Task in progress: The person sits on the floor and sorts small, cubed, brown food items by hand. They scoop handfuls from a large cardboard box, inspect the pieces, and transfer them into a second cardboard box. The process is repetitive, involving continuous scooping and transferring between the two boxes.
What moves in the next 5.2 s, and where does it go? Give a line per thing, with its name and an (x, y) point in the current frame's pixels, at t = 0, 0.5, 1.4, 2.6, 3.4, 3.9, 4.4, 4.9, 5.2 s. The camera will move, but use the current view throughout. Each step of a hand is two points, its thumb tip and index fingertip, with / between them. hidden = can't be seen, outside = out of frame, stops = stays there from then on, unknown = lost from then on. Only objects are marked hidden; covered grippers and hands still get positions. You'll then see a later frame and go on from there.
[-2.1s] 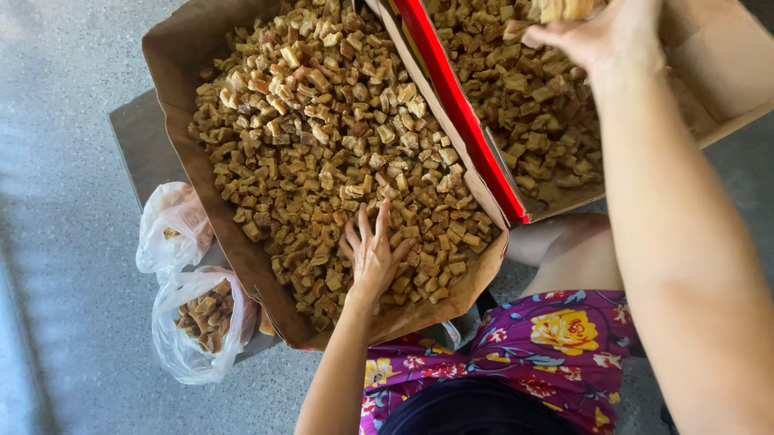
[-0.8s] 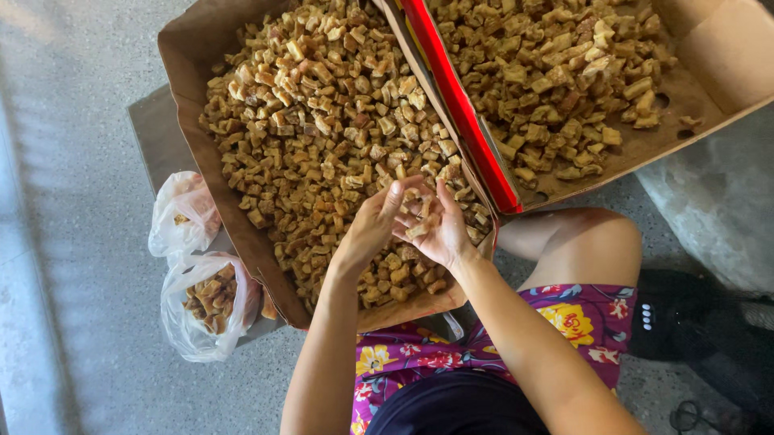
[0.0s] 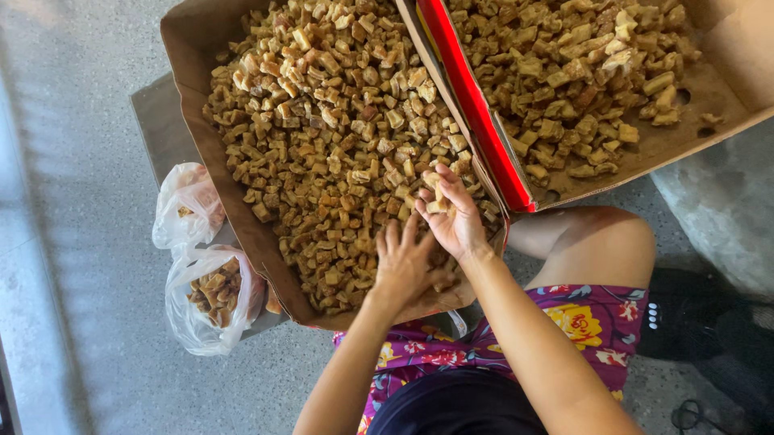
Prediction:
handful of brown food cubes: (437, 196) (437, 201) (433, 209) (433, 207) (430, 209) (486, 160) hidden hidden hidden
left hand: (447, 275)/(434, 218) (397, 236)/(395, 223) (425, 193)/(431, 164) (383, 235)/(378, 225) (376, 193)/(378, 184) (431, 287)/(405, 228) (424, 272)/(416, 234) (371, 229)/(367, 213) (391, 197)/(382, 177)
right hand: (444, 183)/(438, 168) (456, 172)/(432, 169) (456, 173)/(416, 184) (443, 196)/(432, 172) (444, 183)/(428, 177) (510, 129)/(492, 125) outside (435, 169)/(423, 173) (438, 179)/(412, 184)

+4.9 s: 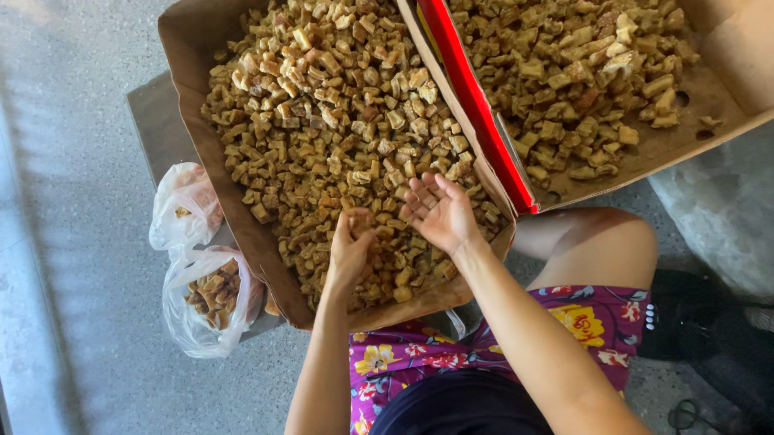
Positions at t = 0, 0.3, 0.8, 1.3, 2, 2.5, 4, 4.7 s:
handful of brown food cubes: hidden (423, 223) (432, 214) (433, 214) (431, 214) (426, 213) (509, 138) hidden
left hand: (372, 233)/(368, 217) (393, 201)/(383, 182) (343, 195)/(325, 173) (375, 224)/(355, 203) (414, 187)/(422, 177) (410, 188)/(409, 162) (413, 247)/(396, 210) (400, 237)/(398, 228)
right hand: (436, 174)/(424, 177) (439, 183)/(413, 188) (437, 186)/(426, 183) (448, 182)/(431, 180) (460, 179)/(419, 181) (447, 184)/(418, 178) (528, 108)/(520, 106) (473, 118)/(462, 122)

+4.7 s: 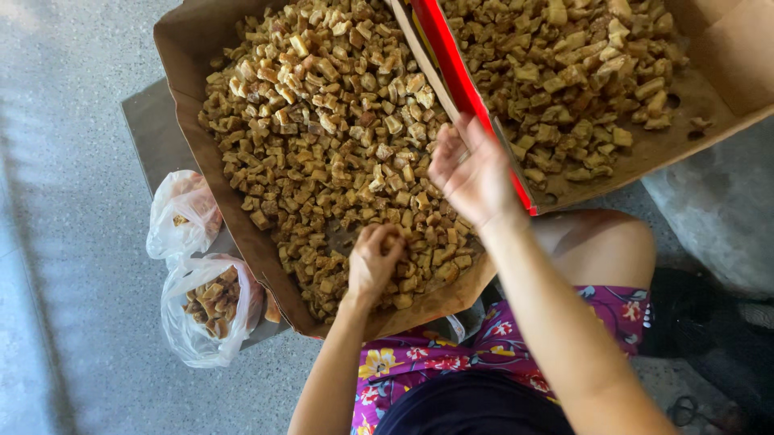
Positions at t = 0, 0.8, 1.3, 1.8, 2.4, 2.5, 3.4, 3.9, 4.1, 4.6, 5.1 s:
left hand: (399, 239)/(397, 230) (388, 193)/(401, 185) (425, 293)/(396, 244) (375, 206)/(375, 195) (383, 184)/(392, 176) (373, 193)/(373, 183) (386, 254)/(383, 240) (415, 216)/(425, 192) (434, 218)/(442, 195) (406, 200)/(405, 190) (368, 240)/(351, 215)
right hand: (473, 122)/(462, 126) (455, 188)/(418, 186) (453, 188)/(430, 191) (462, 185)/(424, 183) (452, 190)/(425, 183) (454, 191)/(426, 184) (465, 187)/(434, 176) (458, 194)/(429, 189) (456, 194)/(425, 189) (458, 191)/(425, 187) (444, 193)/(426, 191)

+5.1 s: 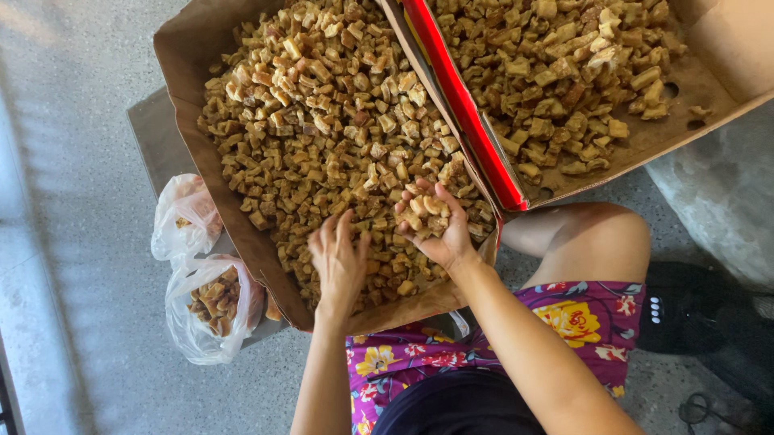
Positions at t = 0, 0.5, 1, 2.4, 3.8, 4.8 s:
handful of brown food cubes: (424, 211) (484, 147) hidden hidden hidden hidden
left hand: (366, 236)/(348, 211) (370, 270)/(325, 238) (383, 278)/(360, 245) (399, 180)/(408, 168) (403, 197)/(398, 182) (373, 225)/(372, 207)
right hand: (440, 185)/(421, 184) (512, 109)/(484, 112) outside (456, 173)/(418, 172) (452, 174)/(425, 172) (461, 172)/(424, 169)

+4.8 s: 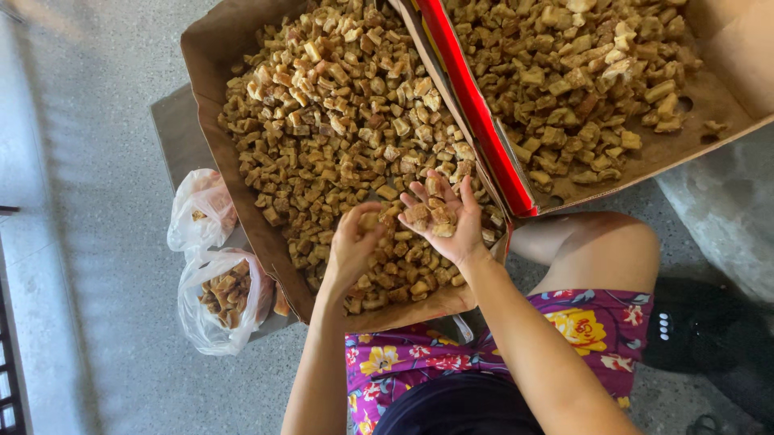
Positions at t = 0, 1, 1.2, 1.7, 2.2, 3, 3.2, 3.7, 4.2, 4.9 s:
handful of brown food cubes: (433, 213) (432, 212) (435, 209) (442, 203) (433, 213) (433, 212) (430, 212) (436, 212) (546, 107) hidden
left hand: (380, 227)/(379, 209) (373, 209)/(379, 176) (393, 229)/(390, 198) (379, 248)/(378, 250) (414, 199)/(416, 197) (395, 195)/(411, 183) (390, 194)/(394, 178) (376, 225)/(372, 205) (397, 316)/(354, 253) (408, 275)/(375, 234)
right hand: (468, 178)/(431, 173) (458, 179)/(423, 177) (466, 178)/(428, 171) (470, 176)/(440, 170) (458, 181)/(419, 179) (463, 179)/(423, 173) (466, 179)/(422, 174) (446, 189)/(436, 175) (581, 65)/(552, 69) (491, 253)/(436, 213)

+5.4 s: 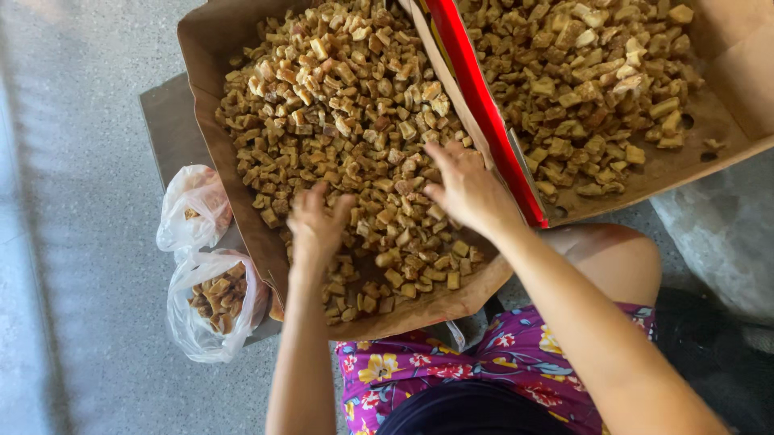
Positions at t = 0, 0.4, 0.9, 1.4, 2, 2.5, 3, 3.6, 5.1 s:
handful of brown food cubes: hidden hidden hidden hidden (448, 206) (456, 218) (429, 227) (424, 229) (445, 212)
left hand: (348, 203)/(319, 189) (333, 192)/(294, 175) (360, 274)/(326, 230) (398, 273)/(367, 221) (380, 217)/(375, 194) (404, 213)/(398, 194) (413, 232)/(399, 211) (408, 227)/(406, 210) (409, 227)/(413, 201)
right hand: (429, 192)/(427, 146) (406, 184)/(421, 139) (479, 235)/(448, 193) (448, 245)/(434, 191) (469, 175)/(435, 178) (474, 190)/(457, 193) (439, 209)/(421, 200) (428, 222)/(416, 206) (471, 192)/(446, 184)

